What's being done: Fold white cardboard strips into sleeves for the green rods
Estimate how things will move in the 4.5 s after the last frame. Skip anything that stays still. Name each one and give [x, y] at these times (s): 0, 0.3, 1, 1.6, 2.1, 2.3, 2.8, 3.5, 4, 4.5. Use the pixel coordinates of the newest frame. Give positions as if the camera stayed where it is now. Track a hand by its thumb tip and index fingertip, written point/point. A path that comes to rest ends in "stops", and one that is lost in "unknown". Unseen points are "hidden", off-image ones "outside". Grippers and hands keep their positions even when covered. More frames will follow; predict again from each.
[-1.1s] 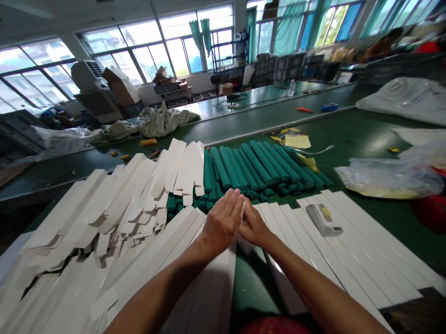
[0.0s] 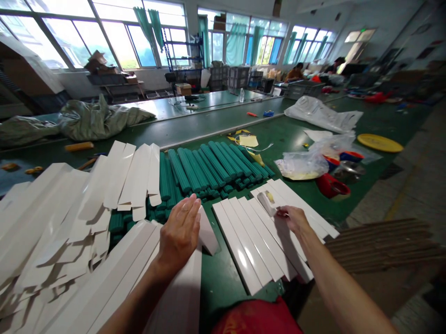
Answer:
long white cardboard sleeve: [206, 230] [197, 236] [146, 251] [117, 270] [163, 258] [196, 248] [216, 275] [200, 300] stops
long white cardboard sleeve: hidden hidden hidden hidden hidden outside outside outside [66, 322] [43, 331]
left hand: [199, 216]/[205, 202] [197, 217]/[203, 201] [194, 218]/[197, 203] [193, 222]/[190, 201] [195, 233]/[189, 202] [187, 236]/[168, 211] [194, 317]/[190, 281] outside [132, 233]/[113, 235] [167, 229]/[163, 241]
right hand: [281, 201]/[279, 202] [278, 207]/[280, 212] [204, 204]/[206, 206] [183, 208]/[200, 207] [199, 241]/[204, 232] [206, 240]/[215, 226] [216, 248]/[221, 231] [192, 241]/[187, 237] [181, 269]/[186, 253] [189, 232]/[186, 210]

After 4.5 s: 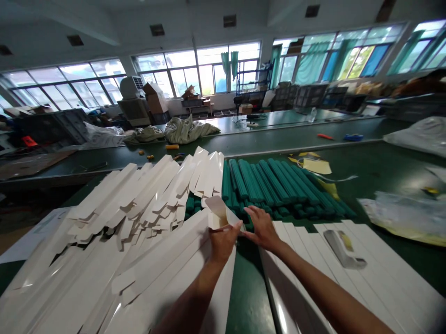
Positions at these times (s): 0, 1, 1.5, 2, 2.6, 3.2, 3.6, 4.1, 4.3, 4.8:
long white cardboard sleeve: [224, 223] [237, 221] [250, 222] [266, 232] [249, 223] [241, 218] [243, 221] [245, 218] [246, 220] [263, 215]
bundle of green rods: hidden [277, 167] hidden hidden [252, 222] hidden hidden hidden hidden hidden
left hand: [240, 217]/[234, 226] [254, 230]/[240, 218] [261, 230]/[248, 217] [276, 240]/[254, 216] [262, 240]/[244, 212] [242, 222]/[235, 209] [241, 221]/[241, 204] [244, 216]/[247, 207] [243, 220]/[249, 208] [246, 221]/[252, 207]
right hand: [245, 233]/[245, 212] [303, 153]/[299, 153] unknown

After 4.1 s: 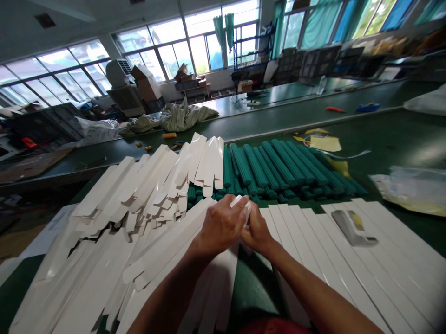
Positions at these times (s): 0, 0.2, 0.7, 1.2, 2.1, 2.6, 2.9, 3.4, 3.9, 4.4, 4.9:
long white cardboard sleeve: [245, 225] [247, 226] [267, 220] [304, 228] [315, 224] [247, 213] [244, 216] [234, 218] [238, 220] [237, 218] [261, 265]
left hand: [246, 209]/[250, 197] [246, 212]/[252, 198] [249, 212]/[256, 197] [253, 215]/[264, 204] [252, 216]/[264, 203] [246, 210]/[249, 201] [250, 212]/[253, 203] [253, 213]/[247, 198] [248, 217]/[249, 197] [241, 214]/[235, 190] [233, 280]/[230, 257]

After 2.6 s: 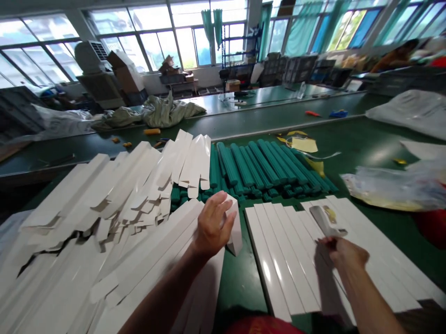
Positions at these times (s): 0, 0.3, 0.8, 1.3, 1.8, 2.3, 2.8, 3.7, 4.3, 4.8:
long white cardboard sleeve: [234, 227] [235, 228] [231, 227] [234, 227] [229, 220] [250, 265] [258, 276] stops
long white cardboard sleeve: hidden hidden hidden [201, 296] [201, 296] [201, 296] [181, 309] [196, 234] [204, 227] [222, 221]
bundle of green rods: hidden hidden hidden hidden hidden hidden hidden hidden [245, 157] [240, 176]
left hand: [233, 213]/[236, 204] [237, 215]/[240, 206] [240, 217]/[235, 202] [236, 220]/[237, 200] [228, 217]/[222, 192] [219, 283]/[217, 260] [193, 306]/[209, 269] [216, 211]/[209, 207] [231, 216]/[215, 206] [245, 215]/[227, 205]

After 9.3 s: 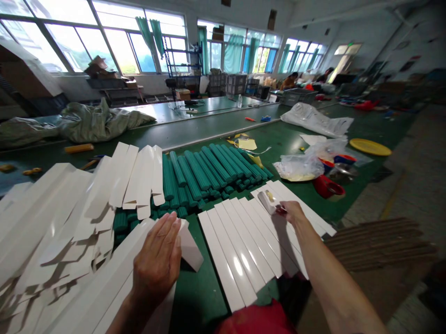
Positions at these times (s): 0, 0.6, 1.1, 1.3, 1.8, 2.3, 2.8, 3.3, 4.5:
long white cardboard sleeve: [189, 246] [183, 245] [159, 256] [160, 259] [147, 254] [158, 260] [197, 278] [204, 279] [187, 305]
long white cardboard sleeve: hidden hidden hidden hidden hidden outside outside outside [137, 271]
left hand: [178, 238]/[185, 222] [176, 237]/[184, 220] [172, 236]/[175, 216] [176, 233]/[181, 214] [175, 232]/[165, 218] [167, 247]/[166, 216] [128, 275]/[110, 255] [153, 302]/[149, 282] [153, 244]/[140, 241]
right hand: [277, 197]/[277, 199] [278, 203]/[275, 205] [237, 205]/[244, 205] [198, 211]/[203, 211] [164, 219]/[178, 215] [174, 236]/[182, 230] [189, 252]/[200, 228] [194, 252]/[203, 232] [180, 217]/[187, 207]

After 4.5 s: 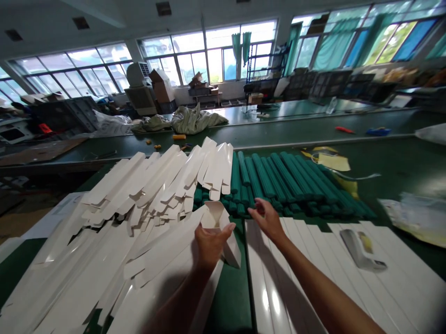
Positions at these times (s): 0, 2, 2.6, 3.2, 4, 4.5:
long white cardboard sleeve: [224, 234] [252, 241] [243, 233] [237, 226] [241, 224] [244, 227]
bundle of green rods: hidden [269, 204] [243, 224] hidden hidden hidden
left hand: [233, 221]/[222, 215] [272, 234]/[243, 213] [262, 241]/[229, 211] [235, 221]/[229, 208] [239, 218]/[240, 200] [247, 221]/[251, 207]
right hand: [247, 212]/[252, 205] [260, 181]/[273, 162] [257, 214]/[244, 213] [240, 207]/[234, 203] [231, 230]/[238, 205] [232, 227]/[235, 208]

